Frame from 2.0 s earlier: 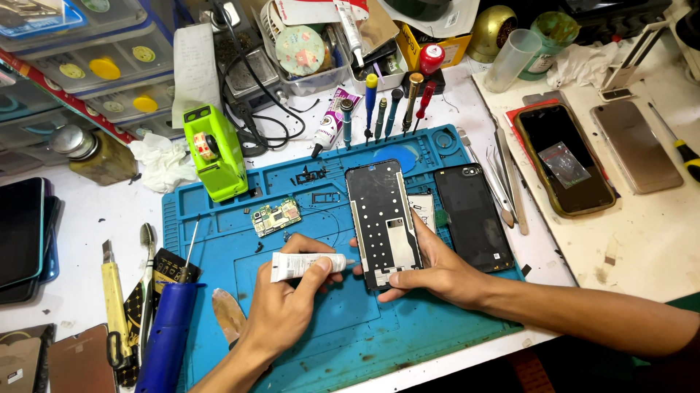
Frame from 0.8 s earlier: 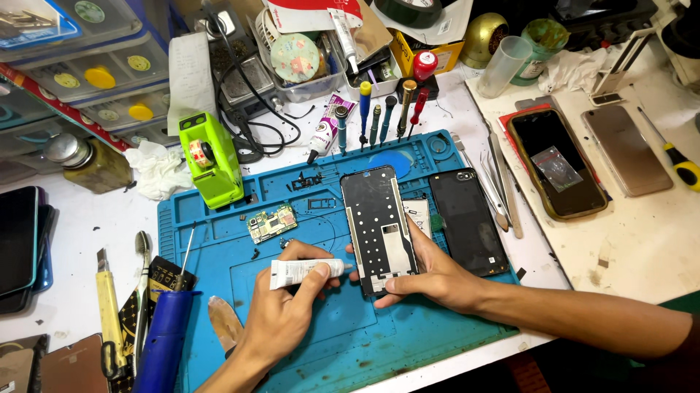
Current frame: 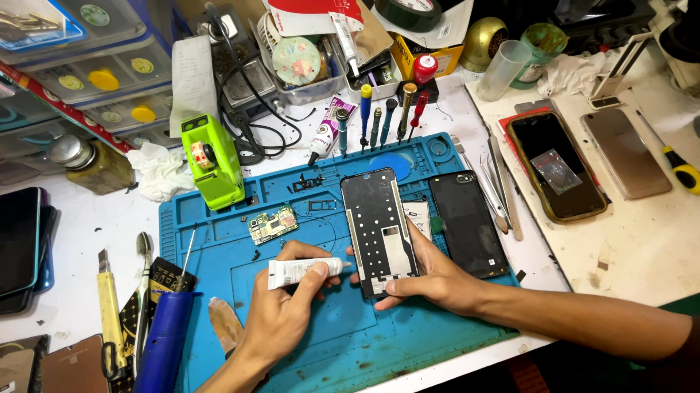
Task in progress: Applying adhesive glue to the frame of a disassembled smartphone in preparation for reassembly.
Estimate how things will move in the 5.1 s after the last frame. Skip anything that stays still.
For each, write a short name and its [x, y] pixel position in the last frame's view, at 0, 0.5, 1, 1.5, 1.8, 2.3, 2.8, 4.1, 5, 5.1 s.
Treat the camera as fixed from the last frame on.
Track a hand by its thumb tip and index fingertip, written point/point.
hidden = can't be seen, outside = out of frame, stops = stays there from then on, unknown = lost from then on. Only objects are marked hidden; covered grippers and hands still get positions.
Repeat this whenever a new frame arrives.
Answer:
white glue tube: [305, 271] [275, 254] [267, 252] [264, 276] [305, 315] [302, 293] [313, 291] [303, 286] stops
black and silver perforated phone frame: [380, 231] [383, 236] [378, 230] [375, 229] [388, 215] [402, 204] stops
left hand: [321, 262]/[330, 262] [291, 244]/[301, 241] [285, 243]/[292, 241] [293, 268]/[298, 259] [331, 304]/[325, 286] [324, 277]/[326, 265] [331, 279]/[335, 268] [322, 274]/[326, 263] stops
right hand: [382, 289]/[371, 216] [393, 267]/[374, 212] [389, 273]/[375, 209] [388, 283]/[370, 219] [384, 263]/[382, 232] [387, 246]/[382, 226] [387, 246]/[385, 233] stops

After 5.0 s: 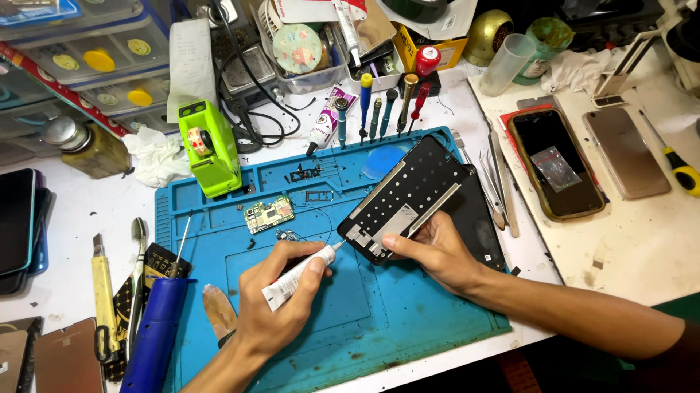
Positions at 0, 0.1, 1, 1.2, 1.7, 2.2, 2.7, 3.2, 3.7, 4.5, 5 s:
white glue tube: [300, 275] [298, 277] [297, 275] [295, 274] [296, 276] [293, 274] [294, 276] [292, 277] [292, 277] [324, 296] [333, 298]
left hand: [318, 261]/[322, 251] [316, 261]/[320, 251] [315, 260]/[319, 250] [313, 259]/[318, 250] [313, 260]/[318, 251] [311, 260]/[316, 252] [312, 260]/[317, 253] [309, 260]/[314, 250] [310, 260]/[314, 250] [342, 284]/[348, 276] [354, 288]/[358, 278]

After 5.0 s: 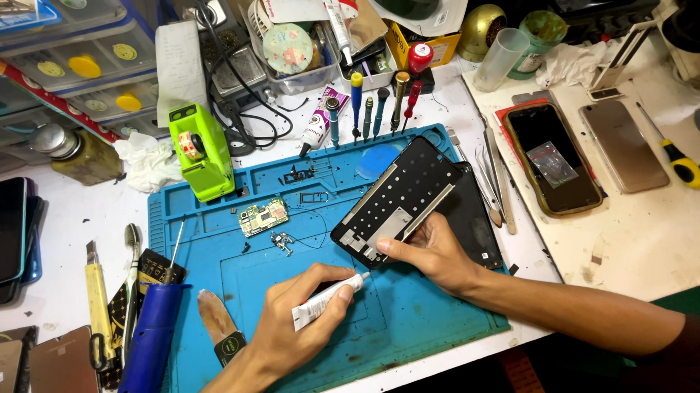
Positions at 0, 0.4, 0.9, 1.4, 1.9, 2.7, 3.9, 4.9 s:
left hand: [348, 290]/[353, 280] [350, 290]/[355, 279] [348, 289]/[352, 279] [342, 287]/[347, 278] [345, 289]/[350, 278] [341, 288]/[346, 279] [338, 286]/[342, 278] [333, 284]/[337, 275]

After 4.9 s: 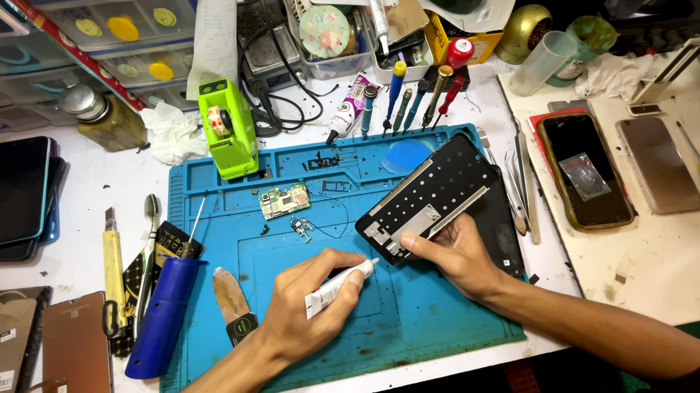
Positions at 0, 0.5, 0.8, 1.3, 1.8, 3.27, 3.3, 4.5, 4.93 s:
white glue tube: [339, 287] [339, 288] [337, 286] [335, 285] [336, 284] [330, 282] stops
left hand: [359, 276]/[362, 267] [358, 276]/[361, 266] [356, 274]/[359, 264] [355, 272]/[358, 262] [352, 272]/[356, 262] [349, 267]/[352, 257] stops

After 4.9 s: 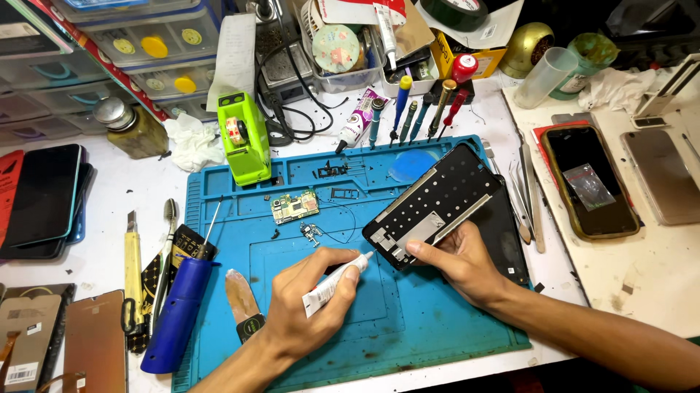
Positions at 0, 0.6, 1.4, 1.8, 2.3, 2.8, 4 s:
white glue tube: [334, 284] [279, 236] [296, 239] [290, 232] [280, 227] [273, 228] [327, 272]
black and silver perforated phone frame: [432, 205] [432, 208] [412, 209] [409, 211] [406, 213] [409, 210] [414, 206]
left hand: [351, 268]/[355, 259] [289, 223]/[307, 194] [318, 230]/[321, 197] [324, 234]/[315, 197] [310, 224]/[304, 190] [295, 221]/[294, 191] [344, 264]/[347, 248]
right hand: [410, 246]/[408, 239] [419, 240]/[416, 228] [411, 240]/[404, 227] [452, 228]/[397, 220] [518, 200]/[395, 196] [457, 220]/[399, 209] [420, 235]/[391, 230]

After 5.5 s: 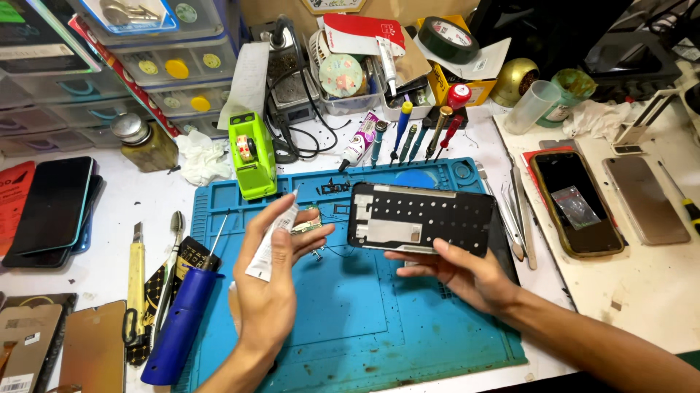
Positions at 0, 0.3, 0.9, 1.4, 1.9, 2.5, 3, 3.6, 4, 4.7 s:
white glue tube: [272, 242] [295, 237] [282, 234] [300, 277] [312, 278] stops
black and silver perforated phone frame: [420, 221] [406, 232] [400, 230] [410, 217] stops
left hand: [277, 230]/[289, 198] [299, 230]/[312, 201] [295, 226]/[297, 200] [319, 258]/[329, 241] [333, 264]/[331, 251] [334, 265]/[332, 251] [331, 262]/[331, 250] [332, 264]/[330, 250] stops
right hand: [435, 242]/[406, 221] [422, 253]/[390, 235] [433, 239]/[413, 236] [428, 237]/[405, 219] [426, 245]/[408, 216] stops

